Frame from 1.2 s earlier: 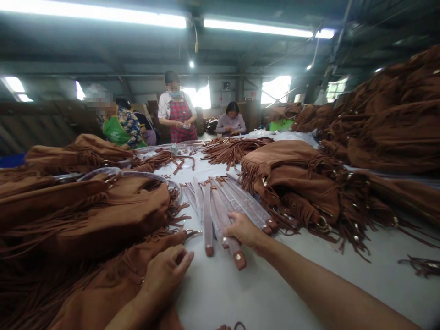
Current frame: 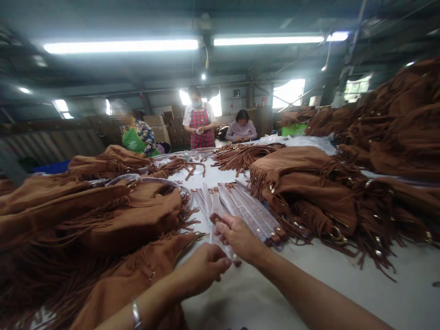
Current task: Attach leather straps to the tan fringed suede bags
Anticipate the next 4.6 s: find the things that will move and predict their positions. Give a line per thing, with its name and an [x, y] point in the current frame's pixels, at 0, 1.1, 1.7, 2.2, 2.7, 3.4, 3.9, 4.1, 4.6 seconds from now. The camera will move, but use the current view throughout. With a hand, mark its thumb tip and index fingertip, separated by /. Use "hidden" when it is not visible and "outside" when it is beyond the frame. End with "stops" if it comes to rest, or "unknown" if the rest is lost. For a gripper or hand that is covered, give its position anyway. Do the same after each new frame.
tan fringed suede bag: [131, 284] hidden [148, 299] [148, 295] [144, 298] [150, 290] [152, 288] [152, 287] [147, 292]
plastic-wrapped leather strap: [237, 249] [256, 263] [257, 269] [255, 269] [246, 271] [254, 276] [264, 287] [269, 276] [263, 274]
right hand: [216, 224]/[214, 230] [228, 229]/[228, 243] [223, 233]/[226, 246] [228, 227]/[228, 239] [216, 250]/[222, 253] [220, 250]/[225, 258] [224, 246]/[230, 258] [228, 232]/[232, 250] [225, 241]/[232, 255]

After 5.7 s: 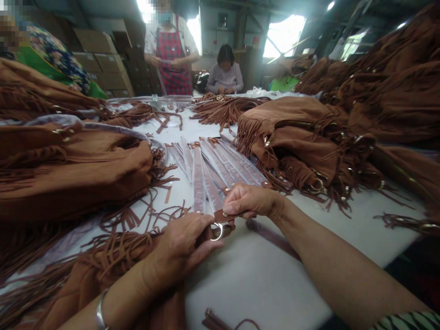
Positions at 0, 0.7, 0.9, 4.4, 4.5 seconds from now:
tan fringed suede bag: [113, 280] [106, 286] [113, 276] hidden hidden
plastic-wrapped leather strap: [274, 239] [272, 240] [270, 236] [254, 238] [275, 268]
left hand: [218, 243]/[217, 222] [218, 238]/[213, 222] [216, 238]/[214, 221] [219, 324]/[200, 302] [259, 301]/[239, 287]
right hand: [225, 210]/[230, 222] [225, 222]/[231, 233] [223, 217]/[228, 229] [261, 204]/[263, 189] [261, 270]/[247, 237]

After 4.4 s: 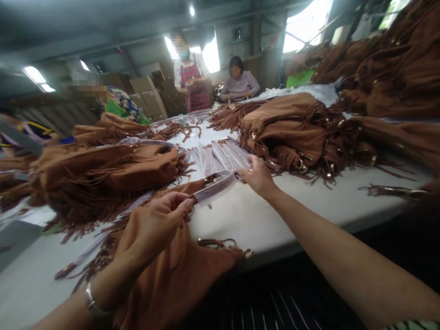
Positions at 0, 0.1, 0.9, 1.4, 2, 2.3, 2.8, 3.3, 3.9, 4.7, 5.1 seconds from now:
tan fringed suede bag: [168, 266] [173, 266] [162, 237] [162, 207] [158, 202] [156, 205] [152, 210] [154, 210] [152, 211] [149, 211] [149, 215]
plastic-wrapped leather strap: [223, 182] [227, 188] [234, 180] [219, 167] [205, 171] [205, 172] [210, 174] [222, 174] [220, 174] [223, 179] [220, 179]
left hand: [196, 199]/[193, 201] [214, 196]/[211, 197] [229, 239]/[217, 239] [206, 203]/[200, 202] [206, 204]/[210, 203] [206, 200]/[211, 200] [208, 205]/[204, 206] [208, 203]/[201, 206] [211, 209]/[202, 210] [212, 207]/[204, 212] [214, 219]/[211, 217]
right hand: [233, 168]/[237, 161] [215, 183]/[215, 176] [224, 202]/[229, 206] [212, 175]/[215, 183] [201, 186]/[207, 193] [203, 184]/[206, 194] [207, 183]/[210, 193] [220, 206]/[227, 206] [216, 207]/[225, 208] [212, 205]/[221, 209] [218, 216]/[226, 216]

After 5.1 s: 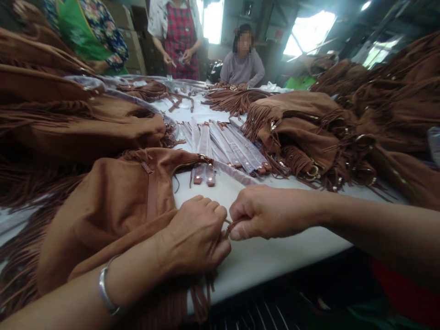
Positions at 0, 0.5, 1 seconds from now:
plastic-wrapped leather strap: [244, 179] [236, 187] [229, 189]
left hand: [223, 234]/[218, 229] [217, 218]/[208, 222] [218, 223]/[213, 225]
right hand: [237, 235]/[251, 237] [221, 218]/[233, 227] [224, 218]/[233, 230]

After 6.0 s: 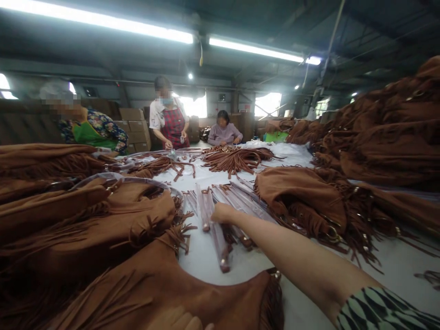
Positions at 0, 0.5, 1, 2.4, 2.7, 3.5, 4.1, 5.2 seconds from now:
tan fringed suede bag: [165, 298] [165, 298] [165, 298] hidden outside outside outside outside
plastic-wrapped leather strap: [217, 234] [254, 225] [245, 289] outside [231, 281] outside outside outside
right hand: [209, 217]/[212, 214] [260, 234]/[261, 238] outside unknown

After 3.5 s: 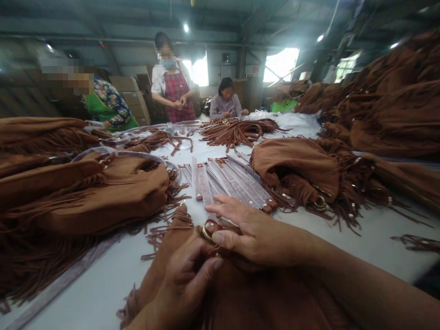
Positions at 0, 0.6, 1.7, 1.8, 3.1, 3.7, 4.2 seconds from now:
tan fringed suede bag: [234, 289] [221, 326] outside outside outside [241, 328] outside
plastic-wrapped leather strap: [205, 275] [178, 296] [177, 313] [178, 314] outside outside outside
left hand: [218, 256]/[218, 260] [190, 279]/[185, 284] [191, 259]/[183, 273] [192, 259]/[185, 273] outside outside outside
right hand: [217, 230]/[210, 204] [207, 267]/[211, 259] [197, 276]/[195, 263] [201, 275]/[193, 254] [218, 281]/[228, 277] [208, 281]/[224, 286] [215, 255]/[222, 276]

